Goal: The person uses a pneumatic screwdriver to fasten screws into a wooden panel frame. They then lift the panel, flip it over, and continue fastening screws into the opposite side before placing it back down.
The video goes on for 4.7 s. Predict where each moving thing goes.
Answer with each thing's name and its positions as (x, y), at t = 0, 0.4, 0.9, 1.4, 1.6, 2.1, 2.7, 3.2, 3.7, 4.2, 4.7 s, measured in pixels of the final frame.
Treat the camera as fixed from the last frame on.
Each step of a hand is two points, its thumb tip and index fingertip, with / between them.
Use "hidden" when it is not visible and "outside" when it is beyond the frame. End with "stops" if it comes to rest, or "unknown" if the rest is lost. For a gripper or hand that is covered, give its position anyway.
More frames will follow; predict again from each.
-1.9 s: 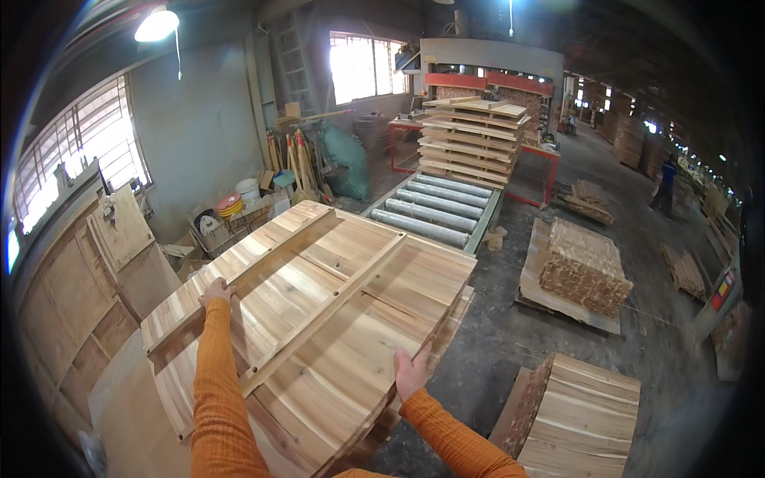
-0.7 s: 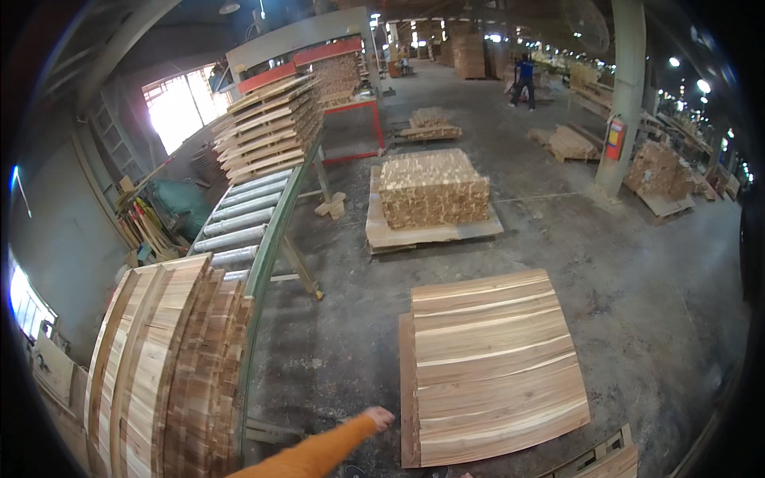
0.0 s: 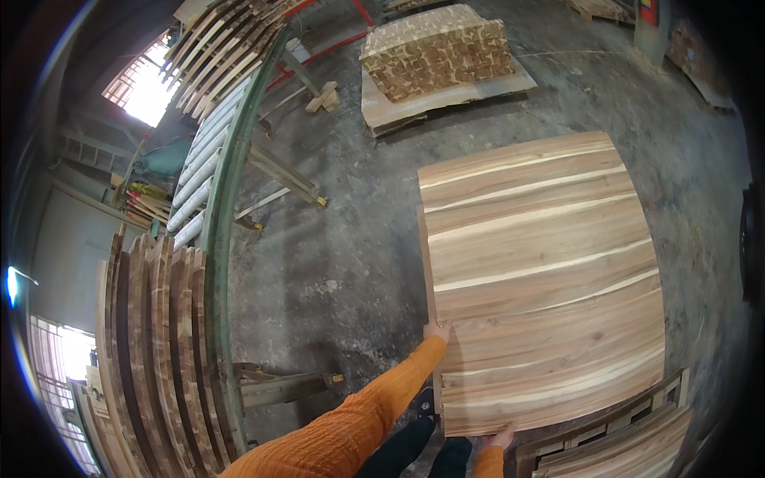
plain striped wooden panel: (544, 284) (546, 293) (496, 403) hidden hidden outside hidden hidden hidden hidden hidden
left hand: (455, 318)/(442, 323) (449, 333)/(436, 337) (364, 394)/(383, 390) outside outside/(491, 431) (259, 147)/(296, 142) (114, 428)/(119, 405) unknown
right hand: (520, 421)/(513, 422) (526, 428)/(516, 429) outside unknown

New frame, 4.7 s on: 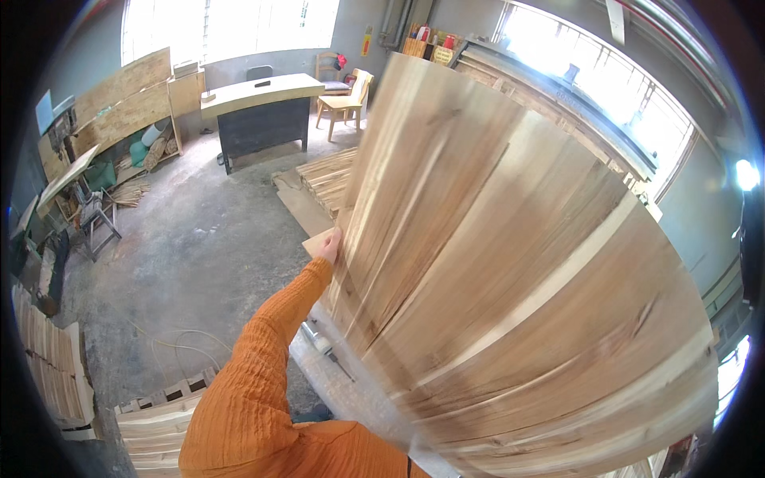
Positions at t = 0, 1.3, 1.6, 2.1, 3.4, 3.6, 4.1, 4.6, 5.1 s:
plain striped wooden panel: (508, 281) (455, 320) (459, 308) (443, 311) (455, 288) stops
left hand: (339, 222)/(350, 231) (373, 322)/(383, 302) (380, 311)/(386, 291) (377, 309)/(383, 289) (173, 305)/(173, 307) (170, 265)/(171, 266) (216, 250)/(216, 254) (300, 205)/(300, 209) (333, 212)/(332, 215)
right hand: (518, 448)/(516, 447) (523, 422)/(524, 430) (546, 398)/(553, 397) (498, 425)/(497, 425) (371, 264)/(386, 262) (367, 266)/(385, 263) (365, 268)/(379, 266) (387, 211)/(397, 210) (423, 209)/(438, 200)

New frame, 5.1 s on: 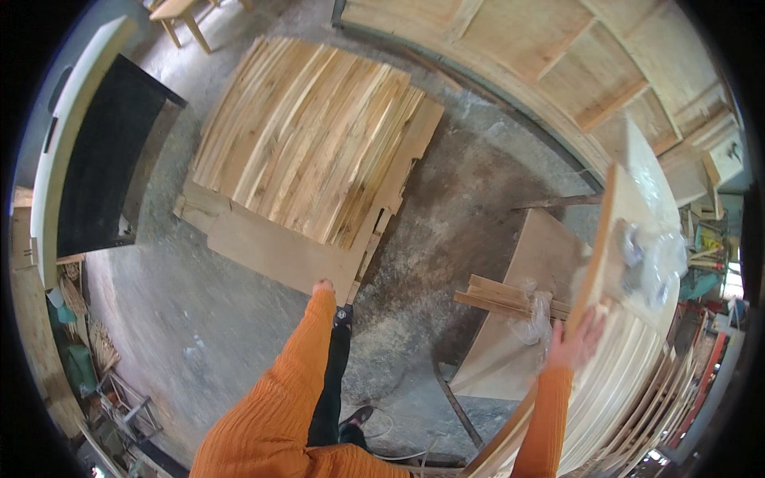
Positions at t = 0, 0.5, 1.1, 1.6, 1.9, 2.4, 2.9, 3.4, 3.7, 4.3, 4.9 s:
wooden batten with drilled holes: hidden hidden (384, 162) (400, 218) (423, 243) (700, 314) (653, 385) (620, 379) (612, 388) stops
wooden batten with drilled holes: hidden hidden (394, 165) (413, 221) (439, 257) (648, 362) outside outside outside (558, 461) (561, 460)
left hand: (329, 275)/(328, 273) (335, 238)/(331, 245) (375, 239)/(357, 216) (394, 306)/(382, 281) (365, 381)/(357, 329) (562, 379)/(582, 344) (600, 389)/(616, 376) (580, 373)/(593, 366) (572, 377)/(593, 372) stops
right hand: (566, 325)/(597, 308) (558, 317)/(596, 304) (561, 323)/(599, 310) (562, 335)/(593, 311) (490, 338)/(512, 314) (583, 396)/(588, 379) outside/(543, 477) outside outside (534, 454)/(539, 460) (535, 454)/(542, 460)

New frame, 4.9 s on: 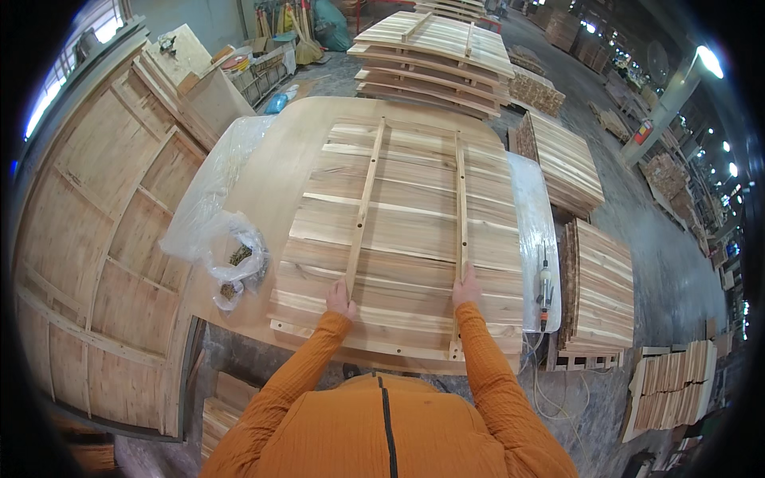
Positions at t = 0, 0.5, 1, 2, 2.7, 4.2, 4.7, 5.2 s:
silver pneumatic screwdriver: (545, 287) (545, 287) (545, 287) (545, 287) (545, 287) (573, 270) (538, 309) (441, 308)
handful of small screws: hidden hidden hidden hidden hidden (425, 279) (402, 293) (326, 300)
left hand: (348, 302)/(342, 275) (348, 304)/(340, 276) (234, 244)/(230, 239) (229, 226)/(237, 230) (256, 220)/(269, 224) (433, 258)/(430, 263) (406, 273)/(407, 277) (334, 282)/(332, 285)
right hand: (456, 279)/(467, 260) (453, 279)/(464, 261) (495, 307)/(501, 300) (522, 339)/(522, 335) (537, 337)/(527, 322) (573, 258)/(580, 250) (526, 306)/(530, 272) (404, 305)/(410, 271)

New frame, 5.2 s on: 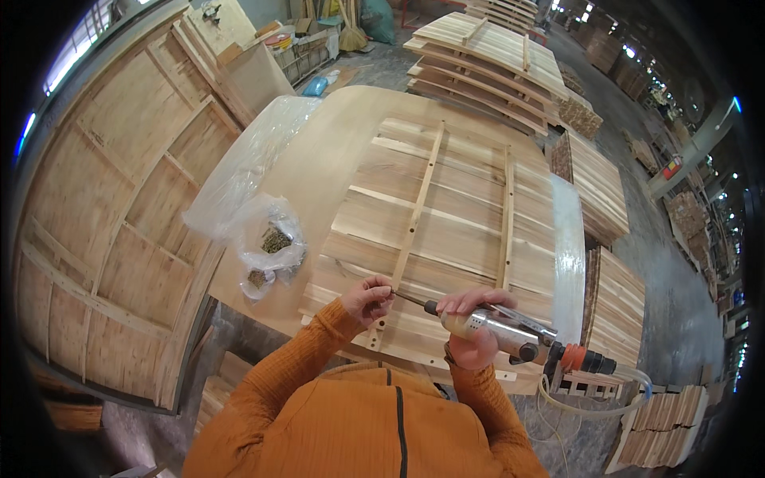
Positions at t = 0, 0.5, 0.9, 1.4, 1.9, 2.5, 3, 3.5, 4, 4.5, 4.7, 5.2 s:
wooden batten with drilled holes: (507, 245) (507, 245) (507, 245) (507, 245) (507, 245) (507, 245) (507, 245) (507, 245) (507, 245) (507, 245) (507, 245) (505, 261)
silver pneumatic screwdriver: (504, 332) (465, 326) (452, 320) (443, 296) (453, 293) (466, 312) (487, 323) (532, 365) (561, 373) (557, 350) (546, 344) (529, 341)
handful of small screws: (377, 305) (342, 289) (334, 283) (331, 279) (266, 254) (256, 279) (246, 278) (400, 292) (464, 318) (480, 350) (482, 352) hidden
left hand: (387, 287)/(385, 290) (353, 271)/(350, 279) (341, 258)/(341, 269) (332, 252)/(337, 266) (262, 242)/(264, 246) (262, 280)/(262, 279) (253, 273)/(252, 272) (416, 291)/(416, 289) (469, 317)/(471, 312) (489, 346)/(496, 343) (488, 352)/(497, 347) (501, 324)/(486, 295)
right hand: (482, 330)/(489, 295) (439, 314)/(452, 277) (416, 303)/(432, 268) (393, 274)/(420, 241) (410, 273)/(435, 241) (428, 292)/(454, 263) (454, 303)/(480, 277) (519, 351)/(540, 327) (548, 359)/(563, 341) (538, 343)/(549, 324) (529, 342)/(540, 325) (513, 342)/(524, 324)

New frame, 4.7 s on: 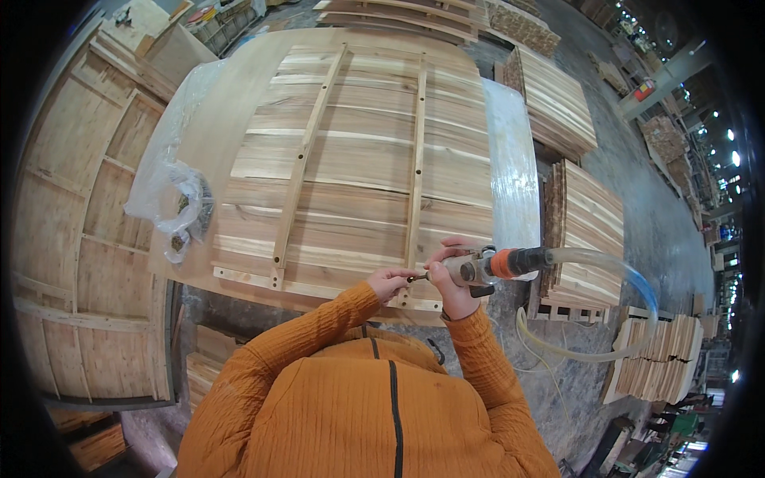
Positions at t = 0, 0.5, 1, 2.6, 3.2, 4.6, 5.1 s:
wooden batten with drilled holes: (417, 172) (418, 172) (419, 172) (419, 173) (418, 169) (395, 157) (395, 157)
silver pneumatic screwdriver: (475, 268) (456, 265) (450, 271) (465, 261) (441, 270) (261, 249) (222, 240)
handful of small screws: (400, 282) hidden hidden hidden hidden (239, 263) (176, 244)
left hand: (407, 282)/(420, 275) (423, 247)/(402, 215) (420, 247)/(407, 213) (410, 248)/(396, 254) (415, 255)/(406, 249) (238, 241)/(241, 257) (182, 243)/(183, 244)
right hand: (433, 266)/(447, 243) (419, 267)/(432, 243) (416, 270)/(427, 248) (430, 262)/(440, 245) (410, 277)/(418, 254) (234, 249)/(250, 210) (206, 234)/(221, 198)

